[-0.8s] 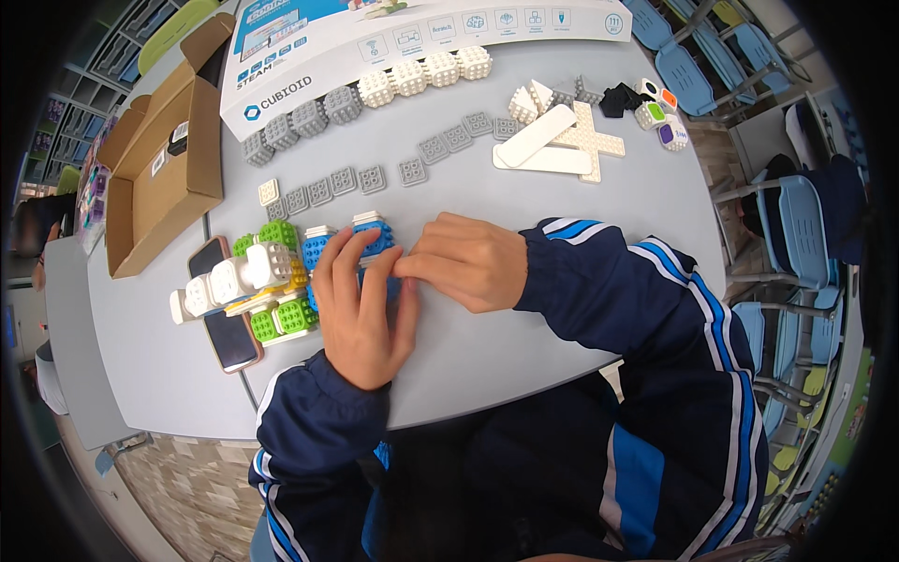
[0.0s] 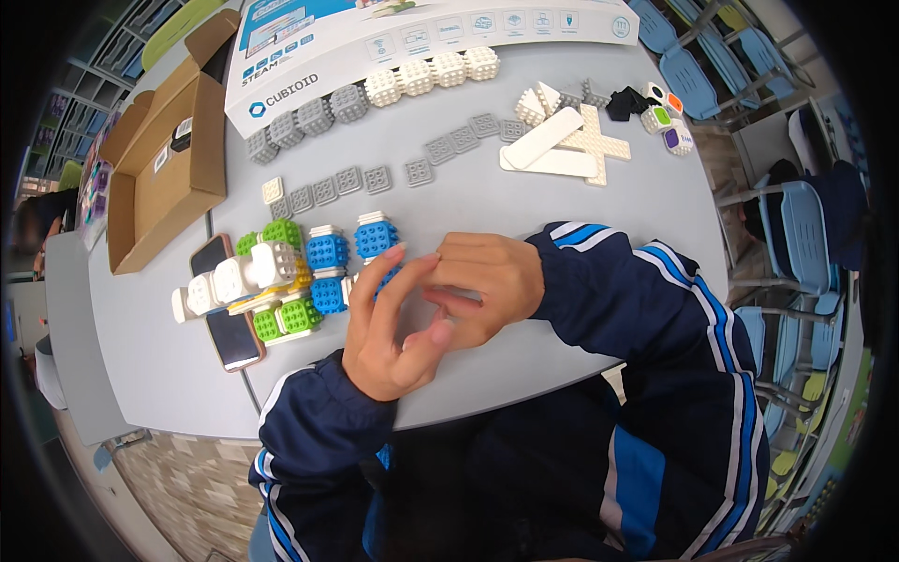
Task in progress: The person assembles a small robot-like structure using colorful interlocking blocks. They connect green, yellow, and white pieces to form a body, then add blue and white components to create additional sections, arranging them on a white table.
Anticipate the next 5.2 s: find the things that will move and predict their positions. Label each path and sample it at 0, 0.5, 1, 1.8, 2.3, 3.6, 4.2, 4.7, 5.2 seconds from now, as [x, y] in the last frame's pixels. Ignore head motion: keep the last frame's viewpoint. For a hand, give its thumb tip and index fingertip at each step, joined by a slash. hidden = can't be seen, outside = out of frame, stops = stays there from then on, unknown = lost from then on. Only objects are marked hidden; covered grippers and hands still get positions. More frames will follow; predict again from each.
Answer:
white studded cube: [414, 77] [414, 77] [414, 77] [414, 77] [423, 78] [482, 259] [466, 304] [469, 321] [469, 328]
white studded cube: [447, 69] [447, 69] [447, 69] [447, 69] [450, 72] hidden [505, 291] [505, 317] [506, 323]
white studded cube: [480, 63] [480, 63] [480, 63] hidden hidden hidden [550, 246] [550, 265] [553, 260]
left hand: [436, 309]/[452, 317] [430, 314]/[444, 286] [425, 308]/[429, 262] [414, 304]/[412, 253] [419, 307]/[422, 257] [419, 309]/[433, 268] [459, 324]/[462, 284] [448, 342]/[469, 300] [470, 348]/[479, 300]
right hand: [441, 297]/[407, 346] [443, 303]/[408, 323] [436, 301]/[406, 306] [413, 104]/[420, 56] [430, 98]/[424, 62] [513, 248]/[472, 234] [534, 308]/[494, 272] [560, 313]/[507, 290] [329, 139]/[304, 107]

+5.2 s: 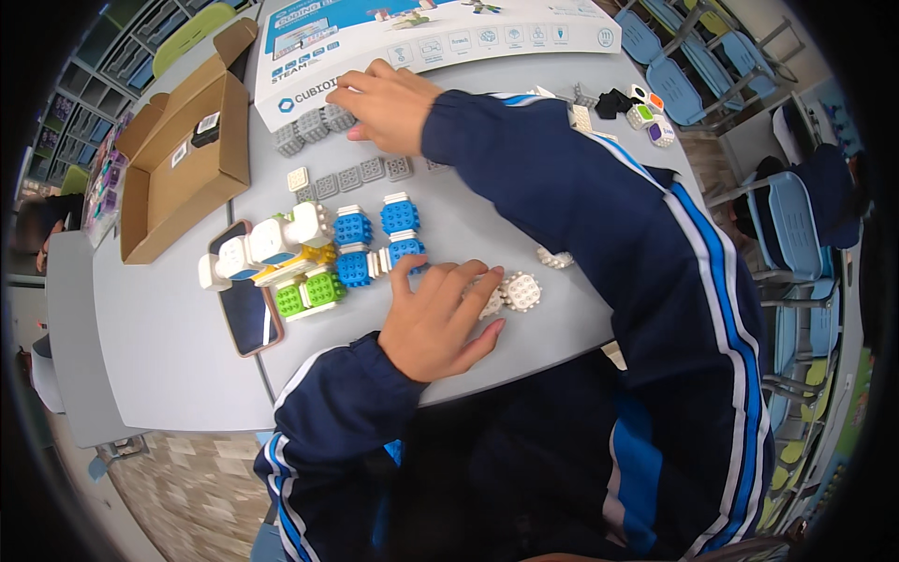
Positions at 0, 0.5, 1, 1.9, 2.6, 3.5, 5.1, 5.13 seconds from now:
white studded cube: [520, 291] [520, 291] [520, 291] [520, 291] [520, 291] [521, 295] [502, 247] [502, 247]
gray studded cube: [312, 125] [316, 129] [320, 137] hidden hidden [458, 260] hidden hidden
gray studded cube: [339, 115] hidden hidden [471, 252] [496, 246] [496, 243] [530, 292] [530, 292]
left hand: [488, 323]/[498, 271] [495, 317]/[507, 276] [490, 314]/[508, 278] [477, 312]/[494, 275] [471, 305]/[479, 266] [447, 315]/[466, 286] [485, 321]/[491, 273] [485, 322]/[492, 271]
right hand: [355, 134]/[334, 104] [330, 129]/[311, 111] [336, 134]/[314, 123] [496, 248]/[469, 231] [547, 266]/[524, 219] [541, 299]/[515, 245] [546, 311]/[539, 275] [549, 303]/[541, 264]

